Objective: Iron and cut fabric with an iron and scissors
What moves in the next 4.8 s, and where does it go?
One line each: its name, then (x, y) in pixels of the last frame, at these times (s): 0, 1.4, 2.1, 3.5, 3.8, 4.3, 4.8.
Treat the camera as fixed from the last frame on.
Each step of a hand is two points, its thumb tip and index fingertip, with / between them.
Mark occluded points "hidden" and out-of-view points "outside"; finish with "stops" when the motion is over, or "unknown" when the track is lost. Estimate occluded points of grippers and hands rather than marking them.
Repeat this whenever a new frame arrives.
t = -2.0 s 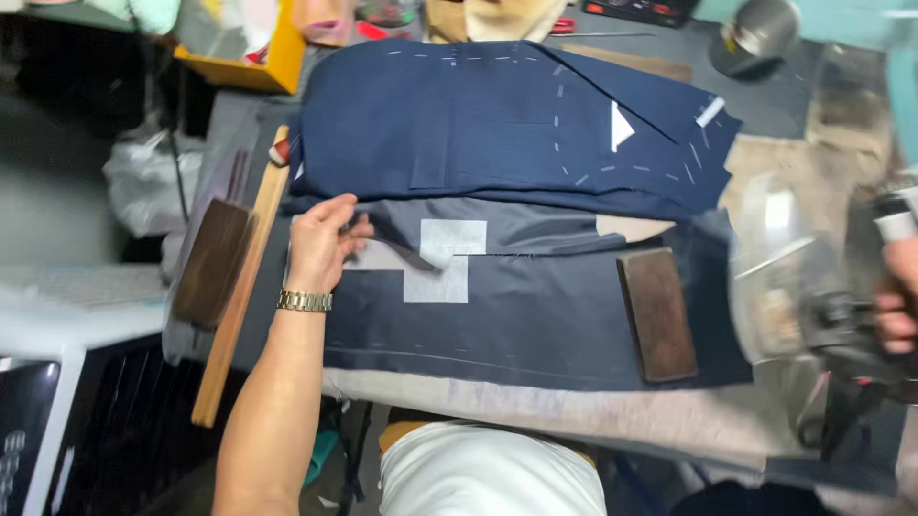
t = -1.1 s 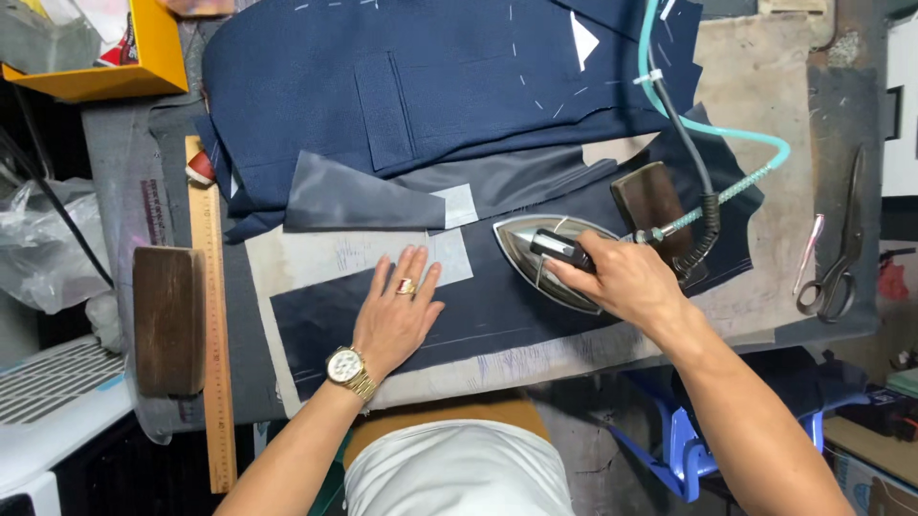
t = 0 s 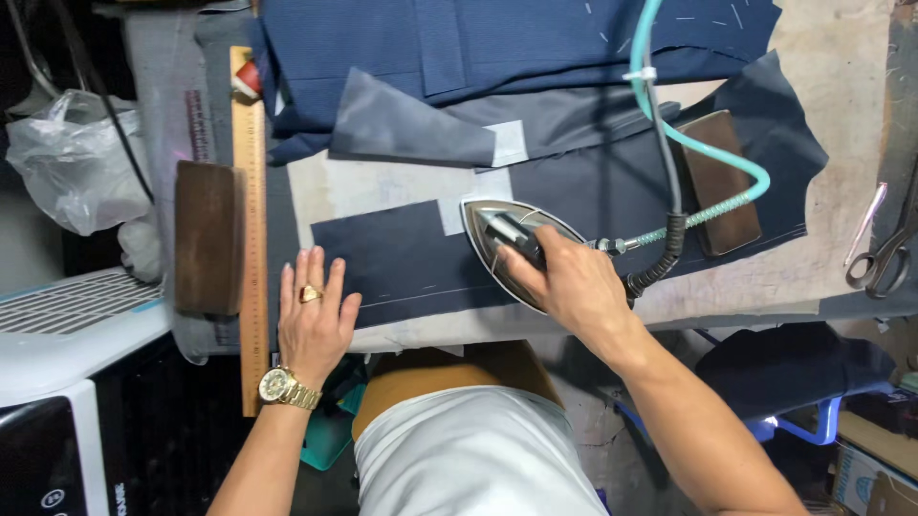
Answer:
steam iron: (528, 252) (529, 393) (658, 317) (856, 399) (841, 285) (668, 231) (873, 295)
dark wooden block: (208, 238) (487, 263) (331, 255) (332, 271) stops
dark wooden block: (717, 182) (717, 182) (717, 182) (743, 241) (694, 358) (499, 262) (777, 233)
left hand: (358, 292)/(340, 258) (467, 310)/(468, 279) (365, 283)/(338, 260) (725, 208)/(729, 199) (664, 388)/(684, 331) (513, 292)/(466, 260) (750, 265)/(744, 232)
right hand: (498, 259)/(538, 260) (503, 444)/(510, 393) (654, 338)/(661, 301) (854, 421)/(851, 388) (844, 311)/(863, 296) (659, 292)/(675, 251) (872, 328)/(914, 304)

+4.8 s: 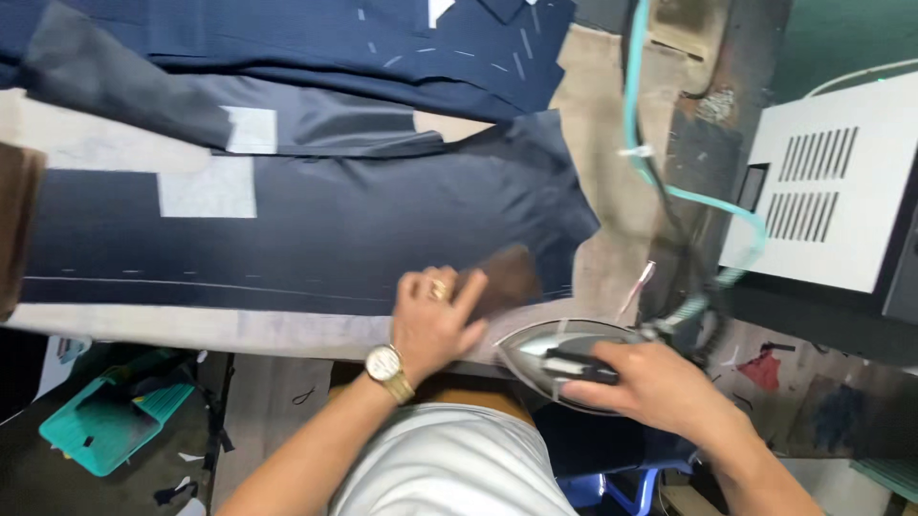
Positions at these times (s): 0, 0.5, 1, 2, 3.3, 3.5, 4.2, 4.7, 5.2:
steam iron: (577, 364) (495, 270) (615, 219) (674, 156) stops
dark wooden block: (495, 284) (367, 290) (441, 235) (92, 244) (55, 234) (55, 234) (63, 222) (58, 268) (490, 258)
dark grey lining fabric: (323, 222) (323, 222) (323, 222) (323, 222) (368, 232) (372, 233) (352, 224) stops
left hand: (478, 314)/(469, 277) (378, 329)/(354, 294) (443, 265)/(421, 237) (130, 275)/(58, 250) (351, 246)/(336, 197) (351, 250)/(338, 202) (62, 267)/(24, 242) (119, 298)/(48, 280) (473, 300)/(463, 270)
right hand: (562, 398)/(608, 380) (468, 295)/(502, 279) (615, 186)/(630, 199) (504, 276)/(501, 262) (471, 269)/(484, 243) (478, 260)/(492, 233) (511, 252)/(521, 230) (672, 188)/(691, 179) (697, 203)/(711, 175)

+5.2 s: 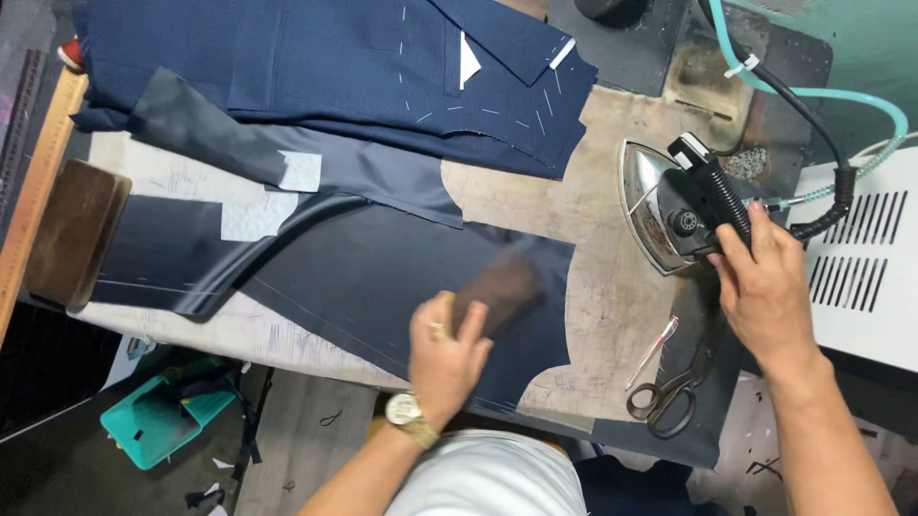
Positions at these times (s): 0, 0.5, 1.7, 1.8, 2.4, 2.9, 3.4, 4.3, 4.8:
steam iron: (686, 209) (662, 232) (649, 230) (678, 207) (688, 202) stops
dark wooden block: (495, 294) (382, 274) (509, 249) (563, 263) (290, 326) (109, 223) (131, 242) (149, 228) (122, 233)
left hand: (480, 333)/(470, 303) (391, 327)/(375, 300) (501, 294)/(493, 262) (544, 304)/(540, 273) (310, 356)/(278, 338) (144, 266)/(102, 235) (208, 265)/(203, 241) (177, 256)/(133, 227) (168, 263)/(104, 228)
right hand: (712, 255)/(724, 228) (665, 208)/(674, 227) (639, 203)/(673, 219) (675, 171)/(701, 179) (644, 256)/(656, 242) (454, 339)/(464, 317) (469, 337)/(476, 319) (489, 332)/(502, 303) (495, 335)/(507, 307)

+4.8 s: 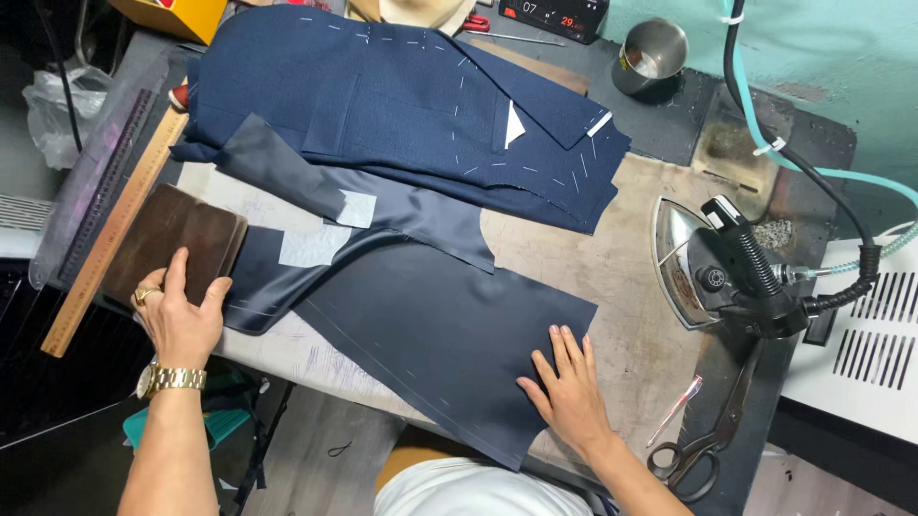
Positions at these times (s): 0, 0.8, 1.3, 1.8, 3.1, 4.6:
steam iron: (714, 269) (714, 269) (701, 278) (485, 271) (686, 296) (638, 299)
dark wooden block: (201, 255) (461, 381) (422, 315) (371, 299) (453, 271) (433, 348)
left hand: (233, 284)/(186, 249) (439, 408)/(454, 372) (414, 341)/(416, 308) (381, 334)/(363, 300) (473, 298)/(450, 275) (432, 385)/(420, 352)
right hand: (521, 380)/(535, 354) (734, 320)/(744, 292) (697, 269)/(715, 246) (466, 246)/(493, 252) (690, 262)/(699, 282) (643, 267)/(647, 289)

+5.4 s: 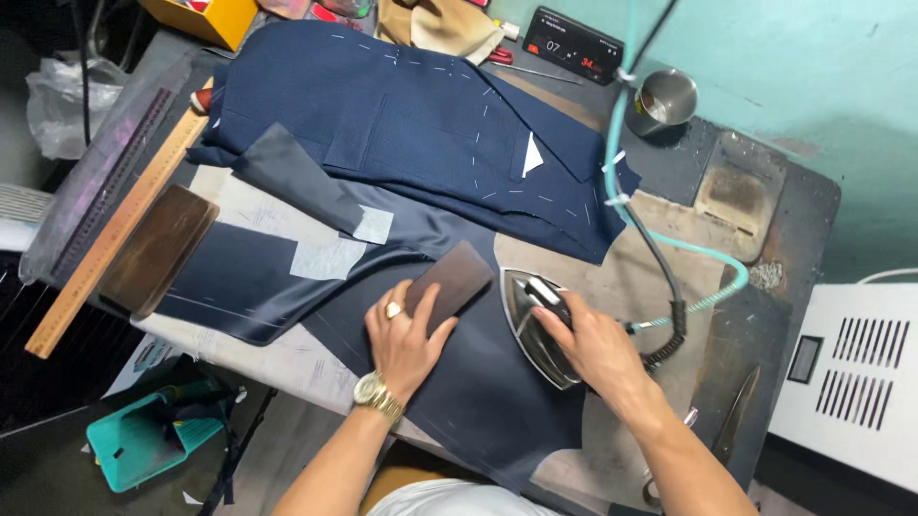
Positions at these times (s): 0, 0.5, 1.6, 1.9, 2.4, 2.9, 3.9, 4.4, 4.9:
steam iron: (548, 327) (734, 239) (748, 206) stops
dark wooden block: (446, 287) (614, 341) (675, 341) stops
large tailor's scissors: (729, 427) (729, 427) (729, 427) (713, 471) (721, 413) (731, 339) (671, 354) (689, 356) (689, 385)
left hand: (453, 319)/(435, 289) (624, 382)/(600, 335) (454, 361)/(443, 330) (499, 361)/(504, 342) (662, 396)/(672, 357) (500, 368)/(477, 340) (561, 389)/(552, 366) (610, 364)/(585, 356) (605, 360)/(582, 346)
right hand: (540, 317)/(554, 305) (762, 196)/(758, 225) (676, 407)/(695, 396) (680, 486)/(702, 478) unknown

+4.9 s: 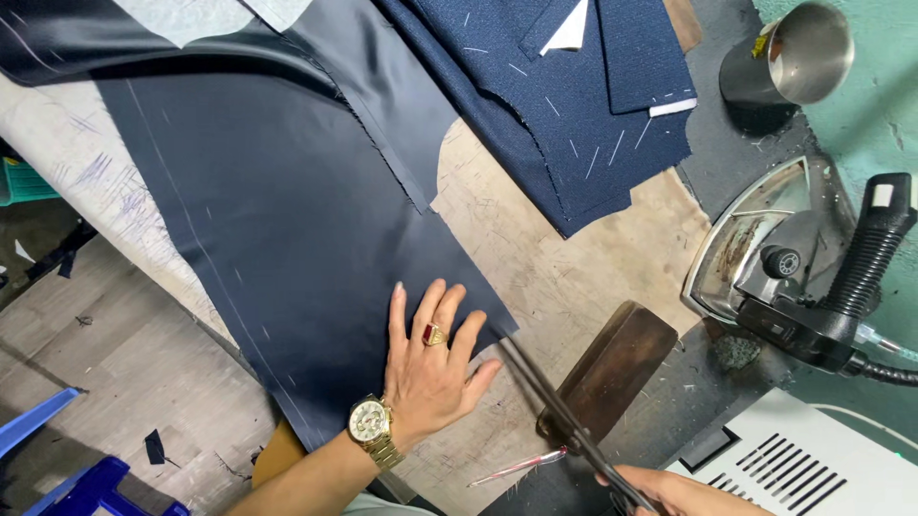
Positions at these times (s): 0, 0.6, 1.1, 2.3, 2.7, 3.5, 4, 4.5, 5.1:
large tailor's scissors: (577, 437) (574, 392) (564, 378) (546, 364) (545, 363) (535, 347) (529, 345) (528, 345) (516, 335)
left hand: (498, 352)/(480, 322) (480, 329)/(487, 328) (483, 329)/(487, 326) (481, 329)/(484, 330) (481, 330)/(485, 330) (468, 329)/(476, 329) (464, 329)/(476, 329) (466, 331)/(474, 330) (457, 336)/(469, 332)
right hand: (612, 512)/(577, 485) (604, 467)/(566, 446) (577, 456)/(569, 427) (555, 450)/(548, 404) (552, 448)/(550, 404) (547, 439)/(542, 404) (534, 433)/(537, 398) (535, 433)/(536, 410) (519, 430)/(524, 390)

